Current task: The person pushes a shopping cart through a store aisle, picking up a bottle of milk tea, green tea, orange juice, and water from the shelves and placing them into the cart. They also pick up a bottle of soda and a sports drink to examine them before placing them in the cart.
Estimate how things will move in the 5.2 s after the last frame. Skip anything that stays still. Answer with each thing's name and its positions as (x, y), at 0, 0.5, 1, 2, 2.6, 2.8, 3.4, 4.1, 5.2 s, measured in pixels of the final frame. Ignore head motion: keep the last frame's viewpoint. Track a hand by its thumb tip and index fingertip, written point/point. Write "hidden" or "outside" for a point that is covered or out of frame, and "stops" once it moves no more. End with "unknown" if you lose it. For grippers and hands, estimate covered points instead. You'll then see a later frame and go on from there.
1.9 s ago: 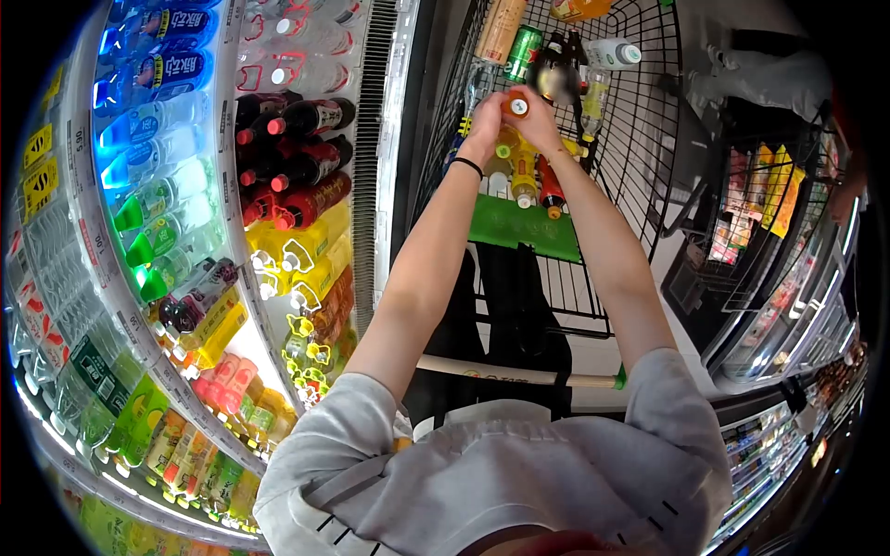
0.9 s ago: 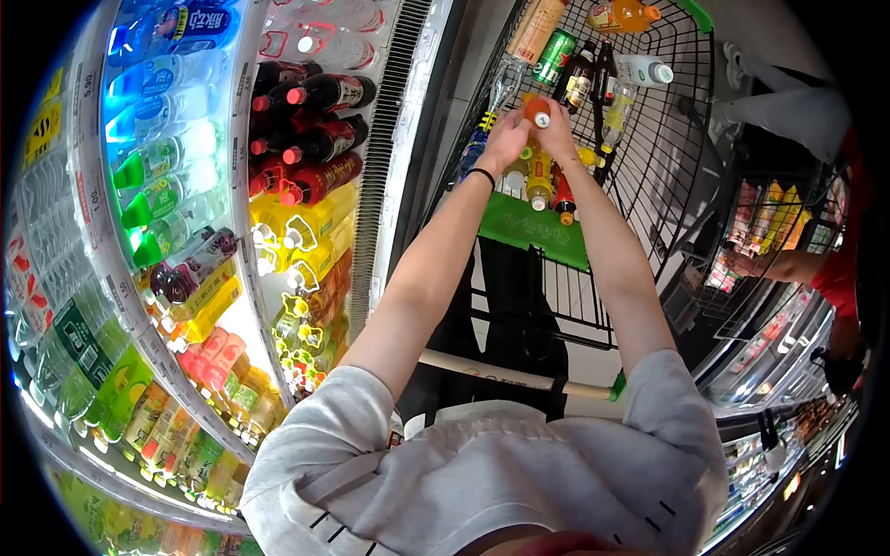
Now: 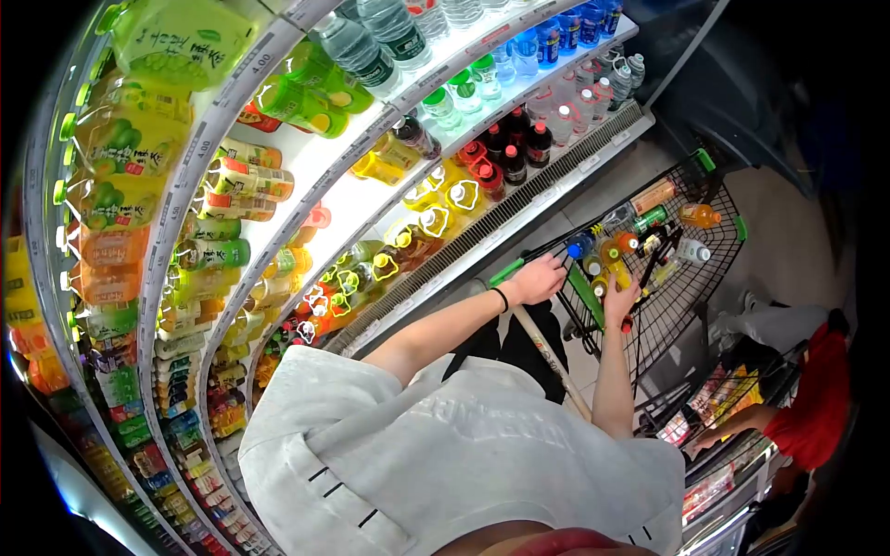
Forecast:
red-label tea bottle with yellow cap: (613, 298) (613, 298) (613, 298) (617, 295) (633, 295) (645, 291) (517, 195) (276, 178) (257, 143)
left hand: (561, 284)/(558, 280) (537, 314)/(519, 312) (590, 293)/(585, 293) (604, 298)/(605, 301) (617, 302)/(632, 287) (627, 303)/(644, 277) (533, 226)/(515, 200) (294, 209)/(255, 189) (293, 190)/(243, 171)
right hand: (614, 274)/(636, 272) (598, 350)/(604, 350) (618, 325)/(621, 325) (608, 305)/(618, 305) (644, 301)/(650, 303) (662, 291)/(668, 294) (502, 196)/(532, 166) (251, 228)/(228, 189) (240, 158)/(248, 144)

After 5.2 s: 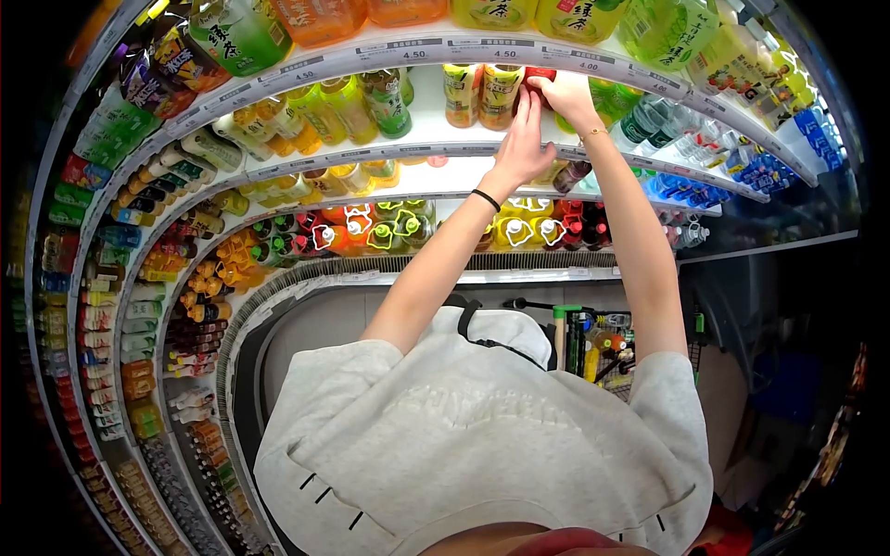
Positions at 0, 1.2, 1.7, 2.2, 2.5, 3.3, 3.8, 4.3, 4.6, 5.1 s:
black wire shopping cart with green trim: (619, 350) (619, 350) (619, 350) (614, 371) (616, 371) (630, 366) stops
left hand: (550, 143)/(533, 90) (599, 261)/(595, 257) (592, 352)/(581, 347) (568, 356)/(557, 345) (563, 352)/(556, 344) (583, 355)/(573, 346) (594, 354)/(581, 346) (594, 356)/(583, 347) (618, 357)/(605, 351) (628, 348)/(621, 355)
right hand: (531, 77)/(535, 73) (612, 314)/(609, 316) (584, 426)/(574, 429) (563, 429)/(549, 433) (565, 429)/(552, 433) (580, 427)/(568, 432) (589, 426)/(576, 432) (590, 426)/(578, 431) (607, 431)/(602, 431) (619, 390)/(622, 392)

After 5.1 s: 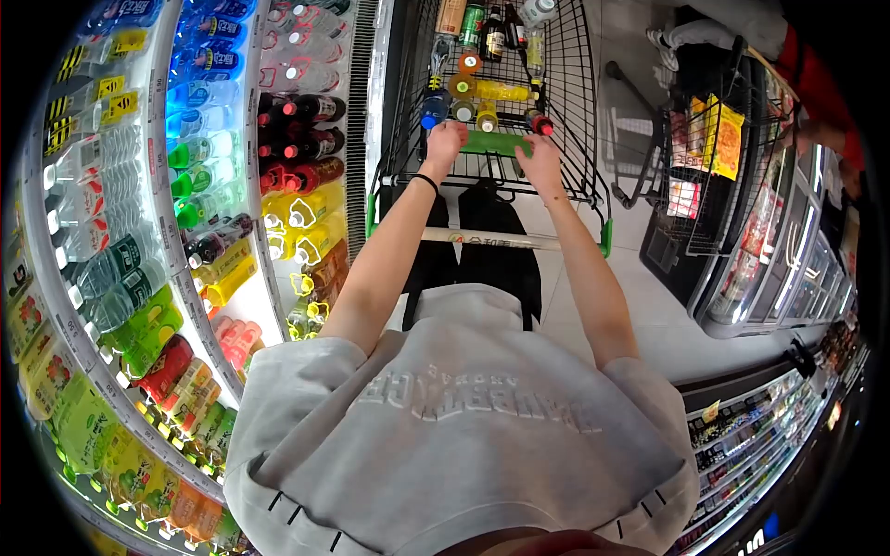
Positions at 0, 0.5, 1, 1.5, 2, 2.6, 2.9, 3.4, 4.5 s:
clear bottle with yellow-black striped cap: (439, 60) (439, 60) (439, 60) (442, 63) (445, 57) (466, 52) (469, 32) (391, 39) (107, 63)
left hand: (453, 121)/(466, 126) (456, 103)/(468, 108) (425, 82)/(436, 80) (425, 75)/(437, 71) (420, 78)/(435, 75) (429, 55)/(451, 49) (417, 55)/(451, 48) (375, 121)/(360, 110) (109, 102)/(121, 93)
right hand: (518, 147)/(526, 138) (506, 112)/(512, 104) (453, 69)/(449, 61) (433, 75)/(432, 78) (426, 69)/(432, 68) (460, 30)/(456, 34) outside (309, 5)/outside unknown

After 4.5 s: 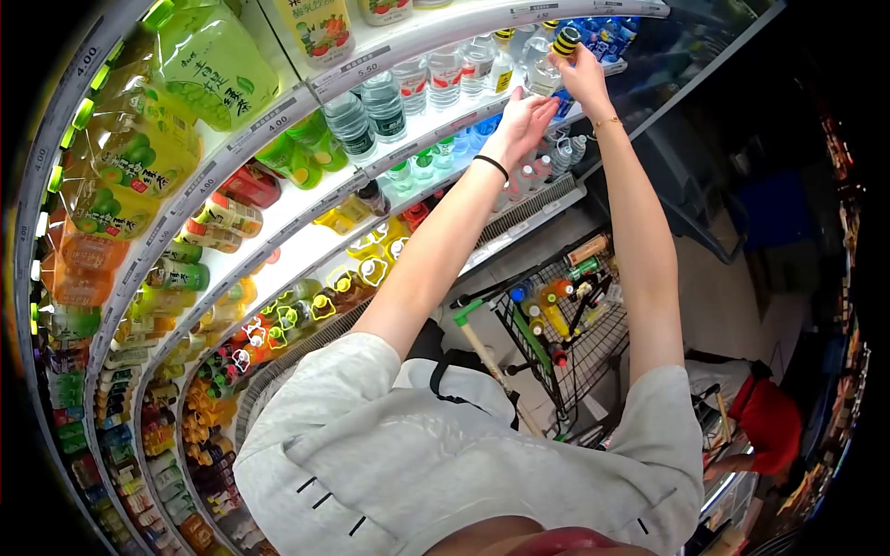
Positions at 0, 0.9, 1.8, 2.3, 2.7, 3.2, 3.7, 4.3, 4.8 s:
black wire shopping cart with green trim: (563, 320) (563, 320) (563, 320) (581, 310) (580, 307) (590, 306) (600, 302) (609, 279) (609, 279)
clear bottle with yellow-black striped cap: (548, 67) (522, 53) stops
blue sports drink bottle: (520, 292) (520, 292) (520, 292) (520, 292) (520, 292) (520, 292) (520, 292) (520, 292) (535, 277)
left hand: (545, 100)/(525, 87) (553, 76)/(509, 69) (503, 349)/(495, 342) (502, 339)/(490, 337) (500, 338)/(488, 336) (506, 337)/(495, 335) (519, 329)/(504, 326) (559, 300)/(553, 307) (538, 271)/(533, 276)
right hand: (548, 54)/(556, 47) (521, 36)/(530, 28) (572, 362)/(581, 357) (546, 396)/(541, 409) (546, 397)/(542, 409) (551, 395)/(545, 408) (557, 389)/(551, 401) (582, 345)/(583, 346) (547, 287)/(553, 278)

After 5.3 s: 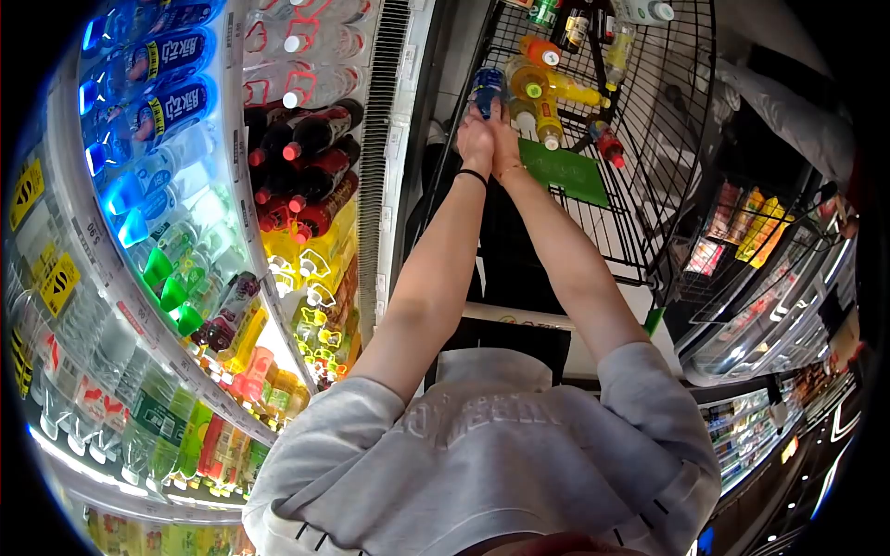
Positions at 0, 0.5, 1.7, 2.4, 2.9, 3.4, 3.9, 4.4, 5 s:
blue sports drink bottle: (487, 93) (490, 100) (511, 109) (345, 74) outside hidden hidden hidden hidden
left hand: (471, 113)/(473, 118) (469, 115)/(489, 118) (358, 467)/(405, 307) (362, 377)/(203, 263) (287, 26)/(280, 7) unknown
right hand: (478, 132)/(471, 101) (499, 126)/(501, 95) unknown

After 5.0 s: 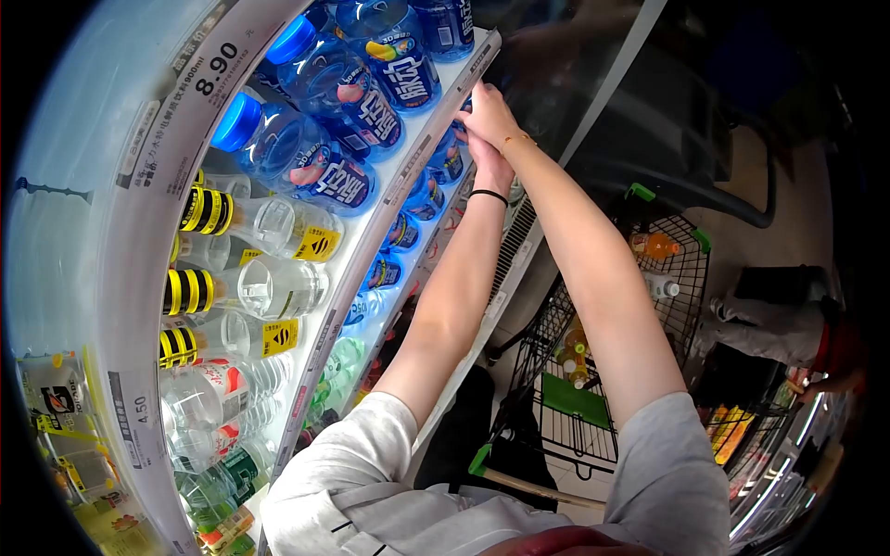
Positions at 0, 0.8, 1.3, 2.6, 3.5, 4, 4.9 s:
left hand: (459, 115)/(481, 107) (527, 444)/(523, 439) (516, 482)/(505, 473) (502, 488)/(494, 486) (502, 489)/(496, 486) (511, 489)/(498, 484) (512, 494)/(503, 489)
right hand: (454, 111)/(465, 72) (583, 403)/(596, 387) (577, 499)/(582, 499) (580, 498)/(582, 500) (579, 498)/(581, 500) stops

